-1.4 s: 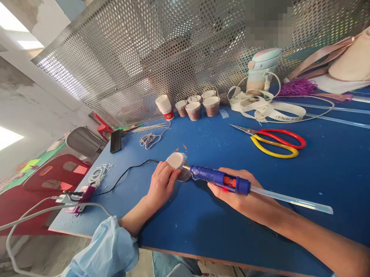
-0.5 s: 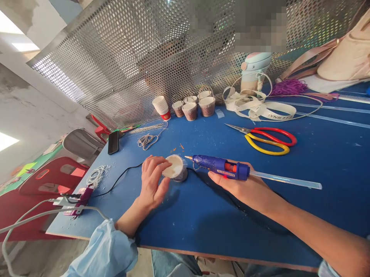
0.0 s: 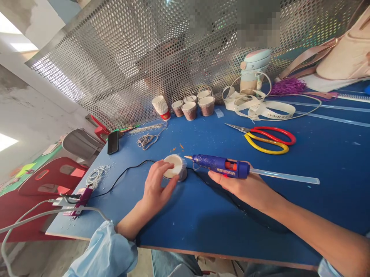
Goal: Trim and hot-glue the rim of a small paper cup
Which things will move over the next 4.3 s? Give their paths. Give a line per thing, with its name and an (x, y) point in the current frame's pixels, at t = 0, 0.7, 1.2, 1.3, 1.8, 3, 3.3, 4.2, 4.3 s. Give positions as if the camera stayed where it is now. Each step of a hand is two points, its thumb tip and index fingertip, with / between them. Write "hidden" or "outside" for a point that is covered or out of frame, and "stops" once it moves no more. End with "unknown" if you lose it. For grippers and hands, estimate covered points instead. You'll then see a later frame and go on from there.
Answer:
small brown paper cup with white rim: (175, 168) (178, 168) (180, 162) stops
blue hot glue gun: (220, 166) (211, 176) (208, 180) (208, 180) (209, 181) (208, 180) (207, 184) (206, 187) (208, 184)
left hand: (174, 174)/(175, 171) (169, 164)/(174, 167) (168, 166)/(176, 166) (170, 166)/(176, 166) (169, 167)/(175, 166) (177, 171)/(178, 167) stops
right hand: (209, 173)/(220, 180) (203, 183)/(209, 189) (201, 184)/(212, 192) (200, 184)/(212, 192) (202, 184)/(212, 192) (203, 184)/(211, 190) (204, 188)/(211, 191) stops

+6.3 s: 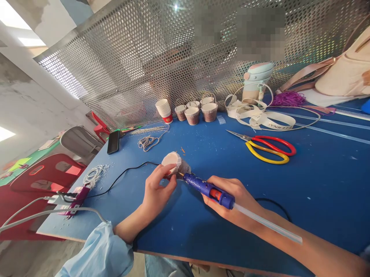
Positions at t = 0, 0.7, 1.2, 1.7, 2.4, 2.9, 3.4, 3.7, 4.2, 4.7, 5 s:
blue hot glue gun: (208, 190) (213, 186) (215, 184) (217, 179) (220, 172) (215, 170) (220, 158) (206, 157) (195, 152) (205, 157) (213, 165)
left hand: (173, 175)/(177, 169) (172, 174)/(180, 168) (183, 182)/(185, 170) (185, 184)/(186, 172) (176, 173)/(176, 173) (179, 172)/(178, 173) (139, 150)/(147, 151) (141, 146)/(145, 154) (148, 155)/(152, 149) (176, 173)/(180, 169) (175, 172)/(180, 170)
right hand: (205, 193)/(209, 196) (207, 191)/(213, 194) (208, 187)/(213, 192) (210, 183)/(216, 190) (210, 177)/(221, 185) (207, 177)/(218, 181) (208, 165)/(217, 172) (194, 162)/(203, 165) (185, 164)/(193, 159) (195, 165)/(198, 167) (201, 174)/(206, 180)

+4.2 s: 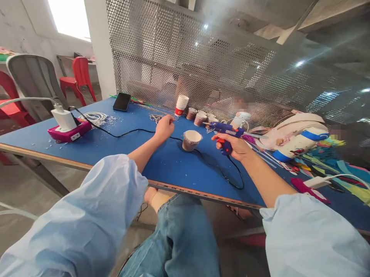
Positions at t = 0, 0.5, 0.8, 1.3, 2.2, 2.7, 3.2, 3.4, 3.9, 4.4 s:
small brown paper cup with white rim: (191, 140) (192, 141) (192, 142) (194, 143) (196, 146) stops
blue hot glue gun: (225, 131) (226, 138) (227, 144) (221, 153) (222, 152) (222, 155) (221, 156) (220, 158) stops
left hand: (170, 125)/(175, 123) (197, 143)/(199, 143) (197, 143)/(198, 144) (196, 137)/(195, 139) (199, 139)/(197, 143) (201, 137)/(197, 145) (202, 139)/(196, 145) stops
right hand: (216, 136)/(216, 137) (218, 140)/(216, 144) (220, 146)/(217, 153) (215, 153)/(218, 159) (215, 153)/(219, 159) (215, 154)/(220, 162) (215, 155)/(219, 163) stops

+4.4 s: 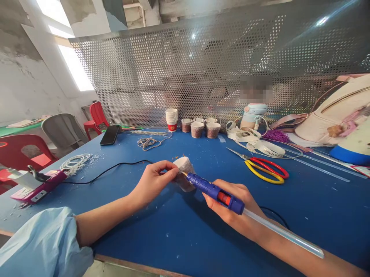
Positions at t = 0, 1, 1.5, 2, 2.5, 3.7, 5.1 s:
small brown paper cup with white rim: (184, 174) (184, 174) (183, 174) (182, 173) (178, 174) (176, 173) (176, 171)
left hand: (180, 170)/(179, 175) (179, 170)/(178, 176) (179, 171)/(178, 176) (178, 171)/(177, 176) (173, 174)/(171, 179) (171, 179)/(168, 181) (182, 184)/(184, 176)

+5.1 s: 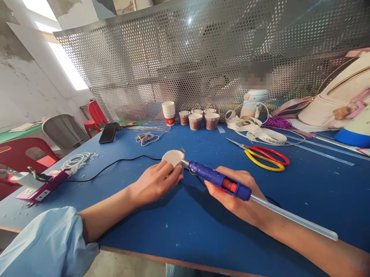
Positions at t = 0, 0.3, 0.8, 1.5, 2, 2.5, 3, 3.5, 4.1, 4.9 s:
small brown paper cup with white rim: (174, 164) (174, 164) (173, 164) (174, 164) (180, 160) (194, 159) (193, 160) (187, 159) (189, 163) (183, 158)
blue hot glue gun: (218, 179) (218, 178) (219, 178) (221, 178) (217, 176) (233, 156) (237, 151) (233, 154) (232, 156) (222, 173)
left hand: (180, 177)/(182, 169) (184, 183)/(181, 172) (184, 186)/(181, 174) (183, 194)/(183, 177) (174, 164)/(176, 165) (180, 153)/(184, 151) (201, 145)/(197, 152) (178, 149)/(182, 151) (190, 163)/(191, 162) (178, 156)/(179, 161)
right hand: (208, 182)/(212, 189) (207, 181)/(213, 189) (208, 181)/(215, 189) (210, 179)/(216, 188) (208, 178)/(216, 188) (220, 159)/(232, 169) (224, 153)/(233, 166) (220, 157)/(226, 167) (219, 159)/(228, 170) (211, 176)/(219, 185)

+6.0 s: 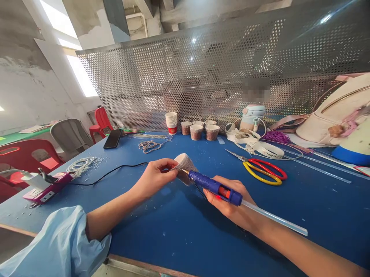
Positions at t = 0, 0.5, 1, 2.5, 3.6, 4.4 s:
small brown paper cup with white rim: (185, 169) (186, 171) (184, 172) (182, 176) stops
left hand: (179, 172)/(181, 171) (180, 171)/(183, 173) (178, 170)/(182, 174) (177, 171)/(179, 178) (176, 173)/(181, 177) (176, 174)/(182, 177)

